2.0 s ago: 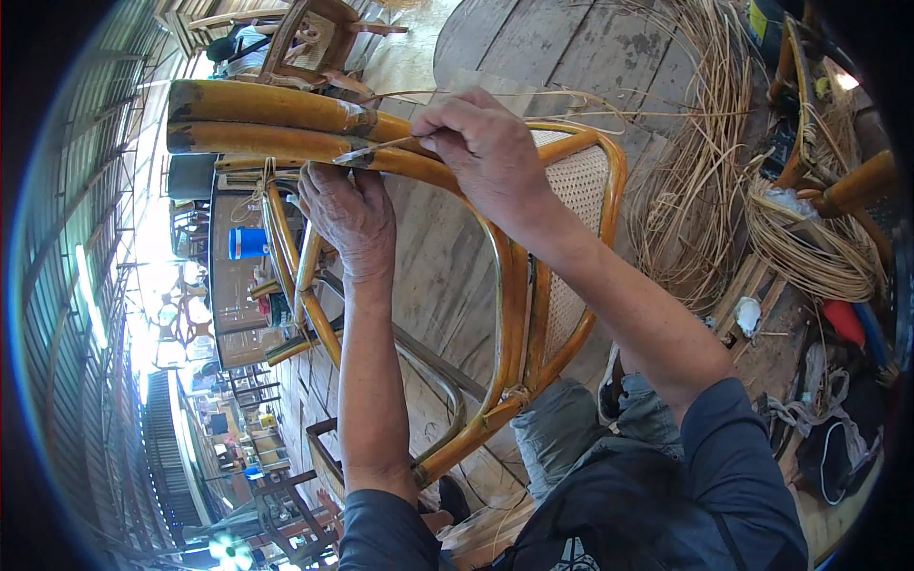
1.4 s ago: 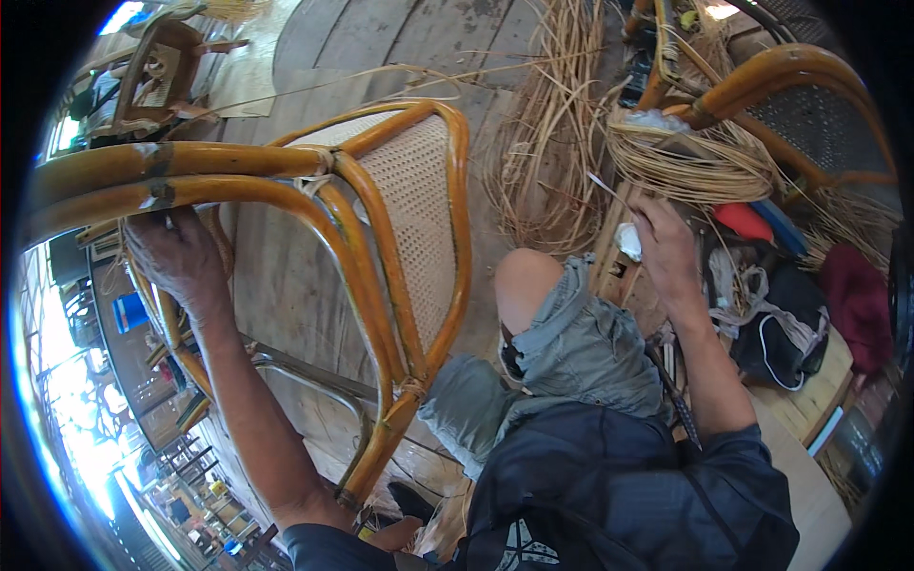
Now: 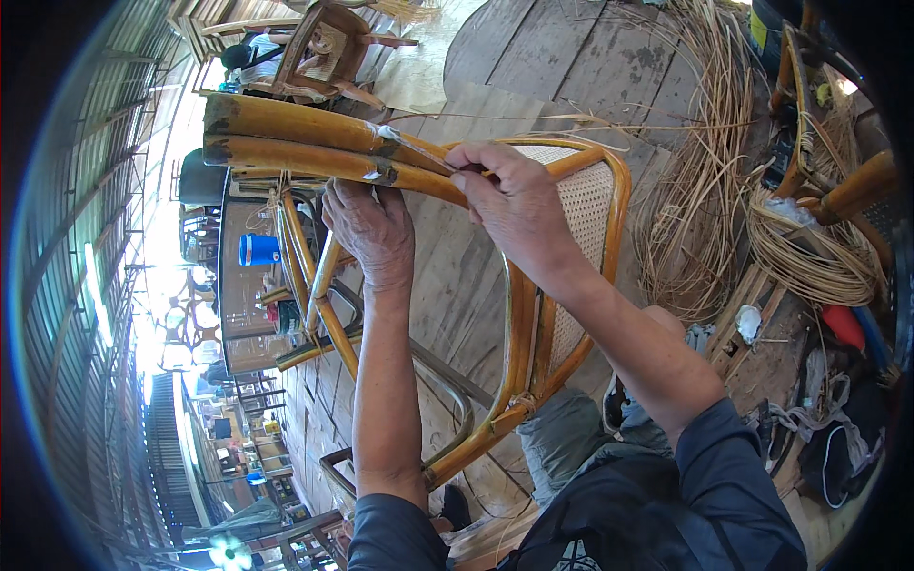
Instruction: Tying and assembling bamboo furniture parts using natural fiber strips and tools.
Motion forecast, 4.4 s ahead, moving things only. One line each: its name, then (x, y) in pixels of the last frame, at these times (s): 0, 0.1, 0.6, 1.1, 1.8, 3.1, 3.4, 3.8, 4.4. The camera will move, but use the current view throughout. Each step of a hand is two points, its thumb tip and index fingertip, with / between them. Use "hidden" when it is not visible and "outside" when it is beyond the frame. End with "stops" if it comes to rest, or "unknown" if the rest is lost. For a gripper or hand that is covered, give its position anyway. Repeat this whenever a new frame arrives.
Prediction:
thin glue applicator stick: (423, 153) (423, 151) (404, 166) (427, 146) (396, 126) (406, 155) (412, 179) (403, 177) (407, 194)
left hand: (383, 179)/(358, 164) (384, 179)/(358, 164) (384, 180)/(358, 166) (385, 178)/(357, 162) (374, 230)/(344, 215) (375, 218)/(349, 201) (379, 215)/(348, 190) (384, 199)/(347, 176) (383, 192)/(357, 167)
right hand: (463, 176)/(457, 165) (460, 169)/(455, 157) (453, 188)/(446, 178) (471, 164)/(464, 156) (451, 134)/(444, 124) (446, 185)/(442, 169) (449, 216)/(442, 204) (417, 216)/(412, 209) (438, 228)/(433, 219)

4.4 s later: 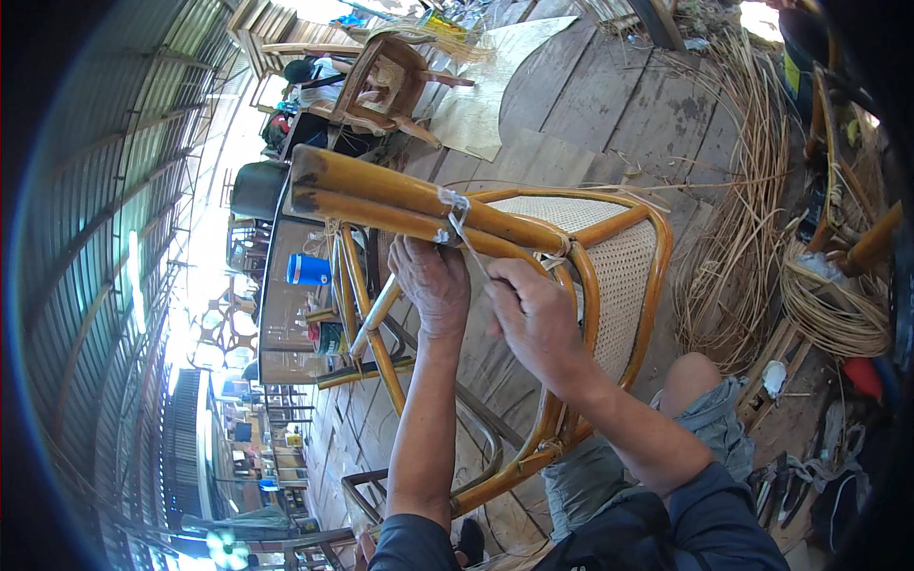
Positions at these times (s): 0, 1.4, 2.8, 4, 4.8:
long rattan binding strip: hidden (743, 283) (521, 209) (499, 285) (444, 293)
left hand: (445, 240)/(424, 215) (453, 225)/(435, 208) (454, 211)/(445, 201) (460, 216)/(428, 195) (475, 229)/(413, 201)
right hand: (497, 282)/(493, 273) (728, 283)/(730, 250) (549, 237)/(570, 231) (522, 324)/(529, 311) (457, 400)/(457, 361)

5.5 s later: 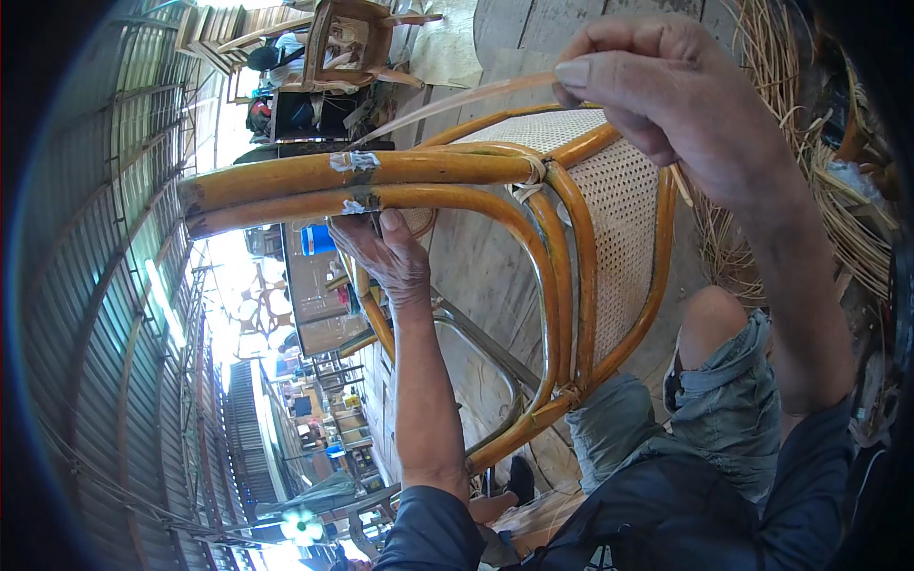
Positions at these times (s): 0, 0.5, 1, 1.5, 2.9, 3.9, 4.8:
long rattan binding strip: (478, 93) (360, 258) (342, 250) (469, 216) (403, 143) (490, 318) (477, 321)
left hand: (389, 214)/(346, 186) (389, 213)/(336, 174) (350, 202)/(344, 176) (356, 161)/(374, 151) (392, 124)/(401, 128) (362, 195)/(359, 184) (365, 192)/(388, 209)
right hand: (570, 76)/(564, 104) (393, 391)/(380, 358) (360, 320)/(359, 300) (572, 336)/(563, 312) (292, 51)/(309, 46) (450, 181)/(481, 189) (454, 200)/(471, 198)

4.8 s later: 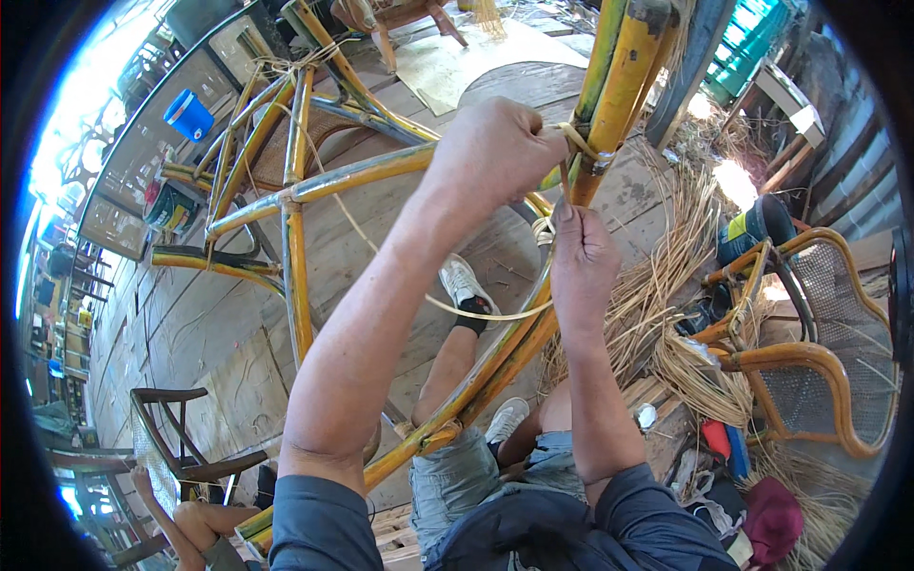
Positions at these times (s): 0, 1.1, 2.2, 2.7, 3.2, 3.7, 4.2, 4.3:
long rattan binding strip: (493, 317) (503, 288) (498, 344) (476, 239) (531, 274) (410, 340) (416, 335) (418, 335)
hammer with blue wrapped handle: hidden hidden hidden hidden (634, 504) (650, 533) (641, 329) (617, 331)
left hand: (558, 140)/(529, 164) (592, 131)/(565, 141) (555, 129)/(533, 126) (571, 190)/(573, 197) (548, 127)/(555, 169) (553, 188)/(569, 228) (563, 198)/(579, 236) (564, 201)/(580, 236)
right hand: (565, 210)/(563, 219) (573, 209)/(568, 218) (572, 219)/(568, 220) (564, 256)/(562, 255) (633, 504)/(637, 497) (664, 498)/(665, 490) (736, 284)/(688, 275) (711, 267)/(661, 269)

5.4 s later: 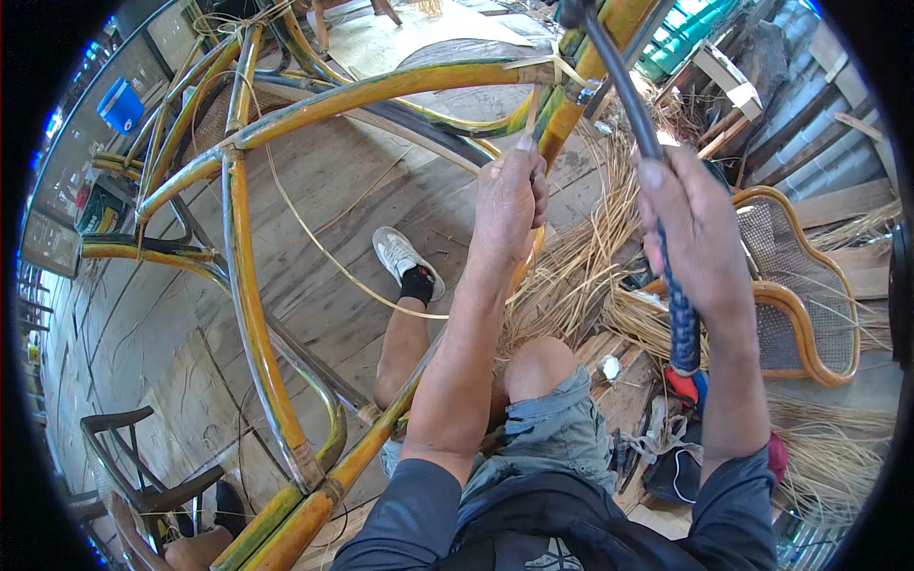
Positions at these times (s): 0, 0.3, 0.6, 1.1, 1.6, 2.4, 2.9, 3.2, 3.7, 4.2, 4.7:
long rattan binding strip: (368, 291) (374, 293) (372, 300) (382, 288) (495, 261) (400, 269) (502, 246) (483, 261) (467, 258) (467, 251) (460, 251)
hammer with blue wrapped handle: (660, 186) (688, 193) (728, 194) (646, 345) (608, 459) stops
knife with dark wrapped handle: hidden hidden hidden hidden hidden hidden (629, 451) (614, 455) (606, 458) (618, 453) (618, 453)
left hand: (524, 143)/(538, 177) (527, 140)/(529, 175) (526, 140)/(529, 173) (521, 136)/(524, 167) (499, 118)/(499, 155) (505, 138)/(508, 175) (517, 117)/(515, 148) (514, 121)/(505, 147) (502, 112)/(491, 135) (501, 110)/(490, 137) (496, 105)/(485, 129)
right hand: (648, 167)/(641, 188) (640, 137)/(652, 180) (656, 86)/(656, 119) (620, 359)/(632, 354) (602, 467)/(605, 463) (590, 350)/(590, 343) (650, 395)/(650, 389) (622, 472)/(623, 469) (593, 500)/(600, 498) (583, 484)/(585, 488) (615, 486)/(615, 488)

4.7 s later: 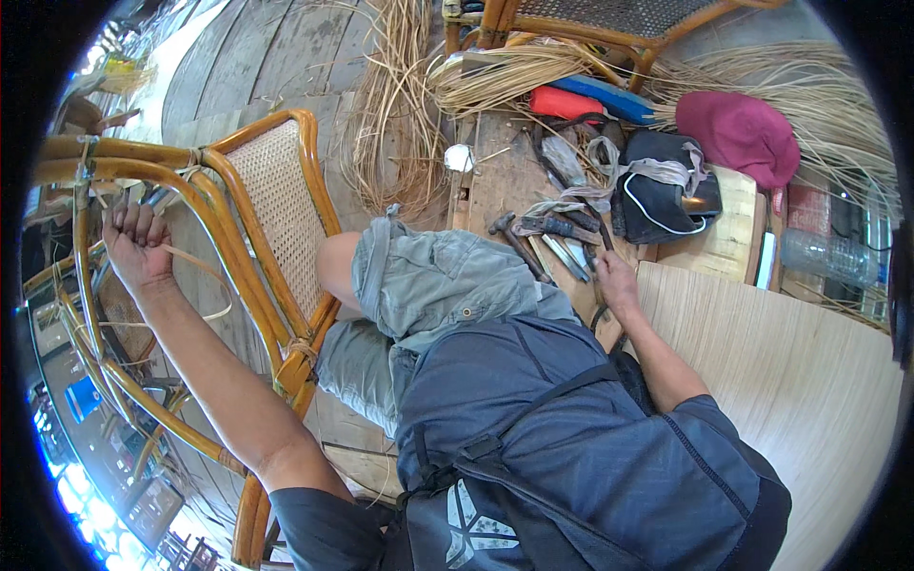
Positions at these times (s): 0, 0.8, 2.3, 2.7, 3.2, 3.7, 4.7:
long rattan binding strip: (197, 263) (181, 274) (187, 331) (186, 338) (194, 336) (186, 340) (214, 256)
large black-handled scissors: hidden (595, 390) (440, 247) (458, 275) (144, 216) (109, 232) (579, 270)
left hand: (113, 203)/(121, 223) (118, 198)/(124, 217) (133, 192)/(146, 208) (134, 195)/(150, 209) (146, 189)/(165, 204) (141, 196)/(158, 209) (130, 209)/(147, 226)
right hand: (597, 261)/(602, 262) (608, 360)/(614, 366) (456, 262)/(459, 233) (461, 306)/(443, 283) (132, 166)/(179, 200) (94, 177)/(141, 202) (517, 155)/(511, 143)

